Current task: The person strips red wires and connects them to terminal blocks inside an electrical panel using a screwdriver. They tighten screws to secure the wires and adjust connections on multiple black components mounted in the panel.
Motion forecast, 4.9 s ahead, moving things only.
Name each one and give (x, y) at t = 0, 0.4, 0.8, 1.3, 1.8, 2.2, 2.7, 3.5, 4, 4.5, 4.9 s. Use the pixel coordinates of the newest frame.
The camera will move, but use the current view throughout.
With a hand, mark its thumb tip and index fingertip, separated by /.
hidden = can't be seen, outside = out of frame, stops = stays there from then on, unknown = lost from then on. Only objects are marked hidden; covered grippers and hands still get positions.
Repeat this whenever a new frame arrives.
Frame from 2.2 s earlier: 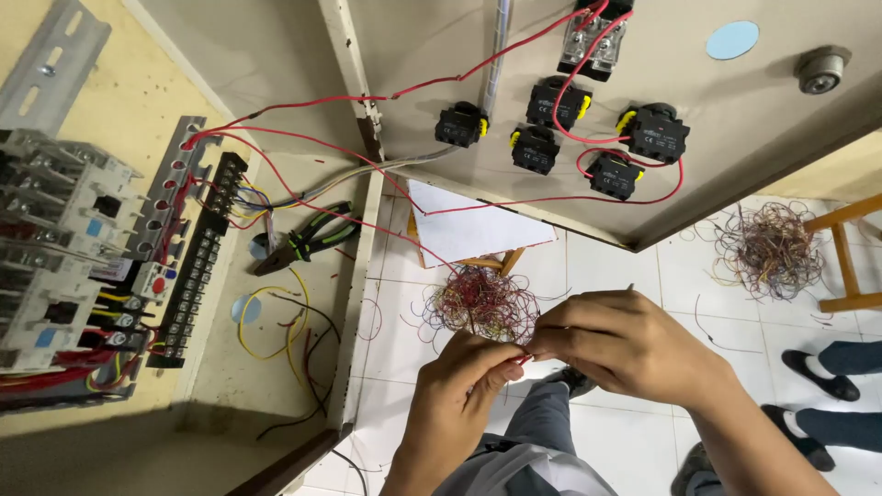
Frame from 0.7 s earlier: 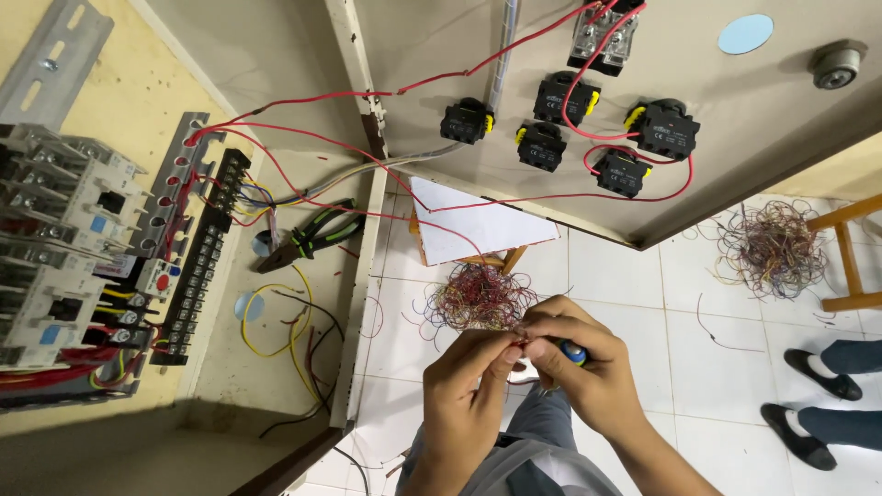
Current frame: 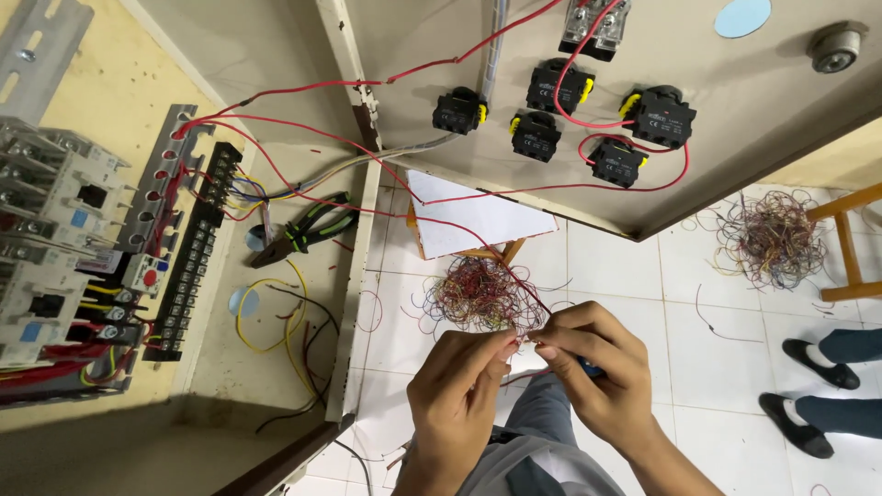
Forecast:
green screwdriver with blue cap: (590, 368) (596, 377) (602, 378) (608, 379) (607, 367) (618, 378) (673, 315) (641, 368) (650, 346) (654, 346) (660, 300)
long red wire: (420, 219) (423, 220) (435, 223) (437, 229) (432, 236) (432, 234) (429, 239) (440, 238) (439, 234) (435, 241) (430, 247)
left hand: (504, 351)/(507, 331) (509, 359)/(513, 339) (524, 358)/(527, 339) (535, 368)/(541, 346) (548, 364)/(556, 362) (542, 368)/(546, 363) (546, 376)/(544, 379) (558, 384)/(560, 377) (557, 377)/(564, 364) (553, 364)/(558, 370) (543, 358)/(546, 375)
right hand: (545, 348)/(538, 336) (549, 355)/(541, 345) (558, 367)/(546, 362) (554, 367)/(550, 363) (547, 373)/(572, 361) (570, 379)/(560, 362) (598, 374)/(568, 366) (600, 371)/(582, 368) (610, 370)/(583, 361) (578, 368)/(585, 358) (588, 357)/(569, 340)

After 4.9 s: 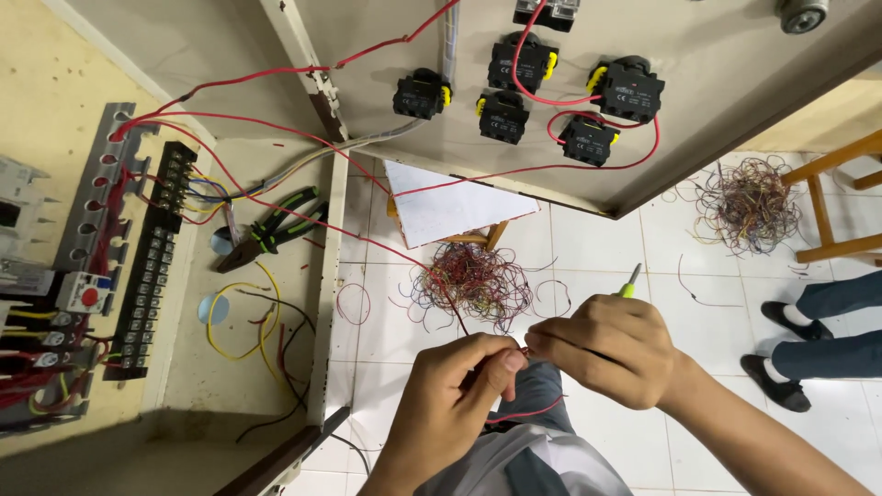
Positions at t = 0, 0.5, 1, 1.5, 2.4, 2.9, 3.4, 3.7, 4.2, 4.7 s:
green screwdriver with blue cap: (627, 291) (597, 388) (661, 281) (620, 376) (635, 384) (710, 280) (624, 370) (626, 344) (696, 288) (620, 319)
long red wire: (389, 249) (384, 221) (389, 230) (403, 199) (405, 197) (396, 233) (400, 217) (403, 236) (405, 259) (404, 223)
left hand: (513, 357)/(518, 373) (502, 342)/(503, 345) (524, 353)/(523, 345) (536, 337)/(537, 325) (558, 343)/(563, 326) (559, 329)/(563, 318) (544, 319)/(543, 321) (538, 328)/(542, 318) (552, 346)/(555, 349) (573, 324)/(572, 313)
right hand: (557, 354)/(537, 337) (531, 334)/(530, 354) (569, 354)/(548, 333) (552, 325)/(564, 345) (577, 325)/(601, 349) (604, 333)/(591, 309) (561, 301)/(574, 331) (576, 329)/(558, 317) (578, 347)/(569, 329) (596, 300)/(599, 329)

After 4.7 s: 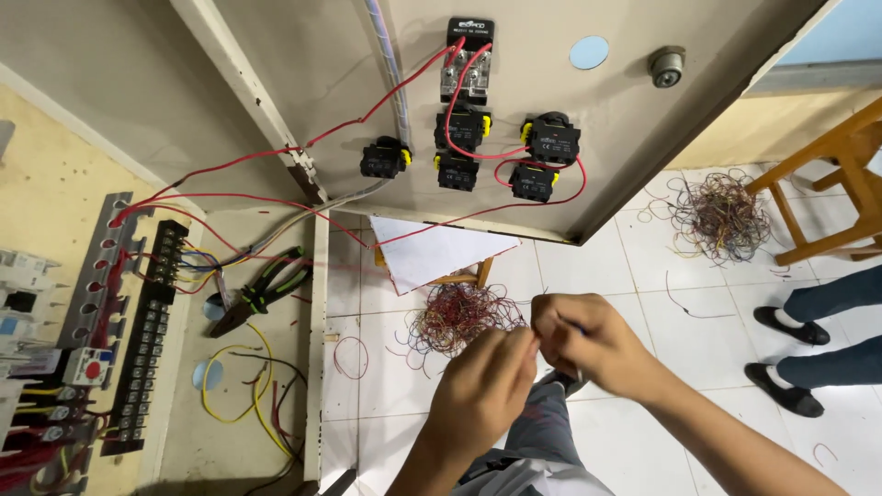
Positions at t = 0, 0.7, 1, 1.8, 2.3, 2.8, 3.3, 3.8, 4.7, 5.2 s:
green screwdriver with blue cap: (576, 338) (599, 300) (594, 284) (579, 256) (586, 231) (586, 232) (586, 231) (567, 273) (584, 238) (577, 236)
long red wire: (375, 273) (408, 232) (412, 232) (410, 232) (394, 228) stops
left hand: (533, 347)/(532, 337) (570, 262)/(562, 261) (563, 239)/(569, 241) (507, 220)/(524, 187) (502, 204)/(518, 184) (508, 200)/(519, 187) (511, 197)/(522, 186) (513, 196)/(522, 185) (511, 201)/(524, 190) (515, 202)/(526, 193)
right hand: (550, 323)/(563, 350) (558, 287)/(559, 275) (572, 249)/(561, 244) (562, 214)/(549, 218) (561, 200)/(554, 207) (560, 202)/(554, 206) (558, 200)/(552, 211) (557, 211)/(542, 220) (556, 209)/(552, 201) (551, 206)/(546, 212)

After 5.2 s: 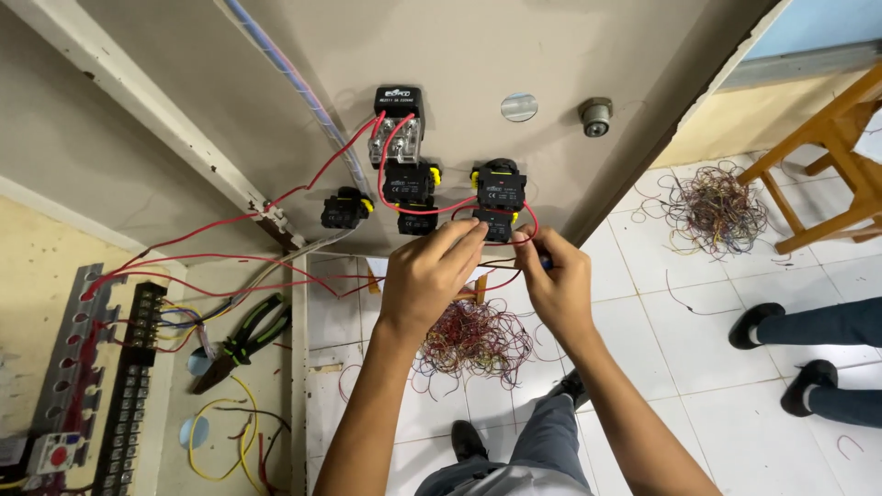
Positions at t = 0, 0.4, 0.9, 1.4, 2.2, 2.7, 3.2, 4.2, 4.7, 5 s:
green screwdriver with blue cap: (546, 262) (545, 290) (551, 304) (549, 258) (545, 363) (672, 370) (544, 312) (490, 320) (489, 311) (500, 328)
long red wire: (361, 277) (361, 282) (360, 270) (357, 279) (359, 311) (343, 305) (335, 266) stops
left hand: (478, 237)/(486, 228) (478, 237)/(489, 228) (479, 238)/(486, 230) (480, 239)/(489, 231) (515, 326)/(515, 341) (450, 305)/(476, 308) (472, 250)/(474, 240) (488, 232)/(492, 217) stops
right hand: (517, 235)/(513, 240) (515, 238)/(512, 248) (519, 249)/(513, 248) (517, 248)/(514, 249) (544, 319)/(542, 310) (667, 392)/(736, 352) (551, 376)/(576, 385) (477, 366)/(466, 394) (452, 385)/(451, 390) (477, 379)/(509, 378)

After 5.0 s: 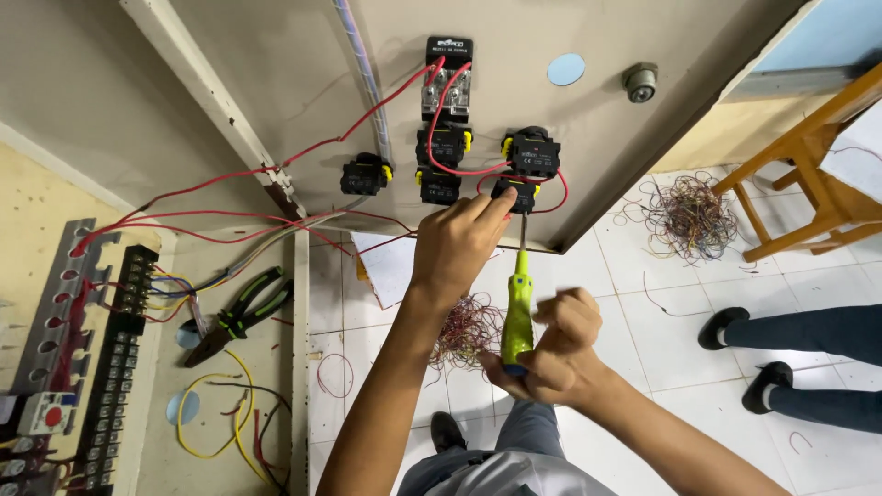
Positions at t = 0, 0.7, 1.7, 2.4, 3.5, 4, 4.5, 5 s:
green screwdriver with blue cap: (520, 306) (509, 289) (511, 303) (525, 294) (542, 284) (533, 306) (521, 295) (536, 285)
right hand: (495, 357)/(528, 356) (478, 341)/(466, 343) (470, 348)/(473, 352) (504, 349)/(495, 353) (519, 328)/(520, 337) (499, 328)/(517, 351) (492, 330)/(487, 356) (509, 324)/(513, 344)

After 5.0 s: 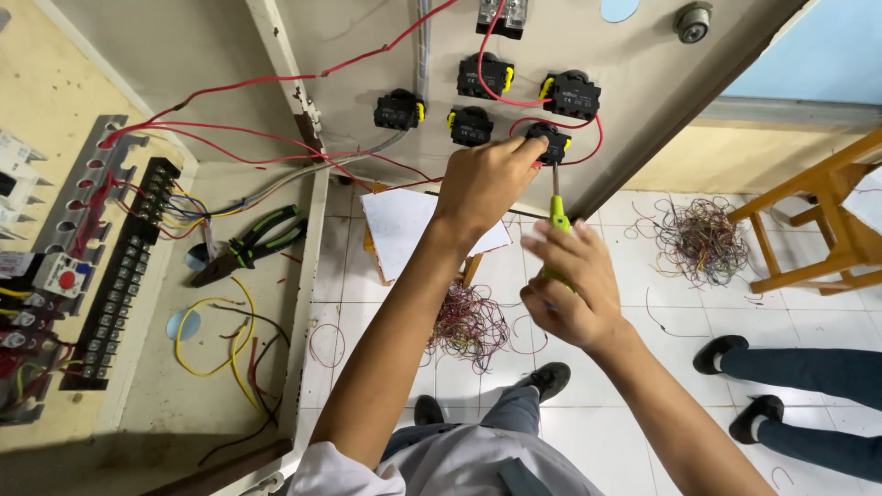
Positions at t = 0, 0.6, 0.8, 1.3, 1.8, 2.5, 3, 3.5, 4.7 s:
green screwdriver with blue cap: (558, 227) (637, 293) (574, 295) (557, 294) (564, 257) (564, 227) (590, 218) (580, 235) (682, 240)
long red wire: (372, 182) (392, 169) (398, 183) (399, 183) (402, 198) (406, 189) (410, 194) (405, 194) (410, 188)
left hand: (532, 163)/(542, 147) (524, 186)/(538, 156) (550, 219)/(565, 188) (558, 233)/(566, 219) (522, 170)/(547, 146) (529, 155)/(543, 146) (556, 147)/(561, 150) (559, 165)/(571, 154) (554, 159)/(566, 157)
right hand: (525, 266)/(528, 283) (633, 269)/(662, 266) (567, 241)/(561, 232) (566, 238)/(563, 229) (591, 198)/(579, 203) (568, 173)/(558, 177) (566, 171)/(567, 176) (573, 176)/(569, 174) (684, 239)/(718, 209)

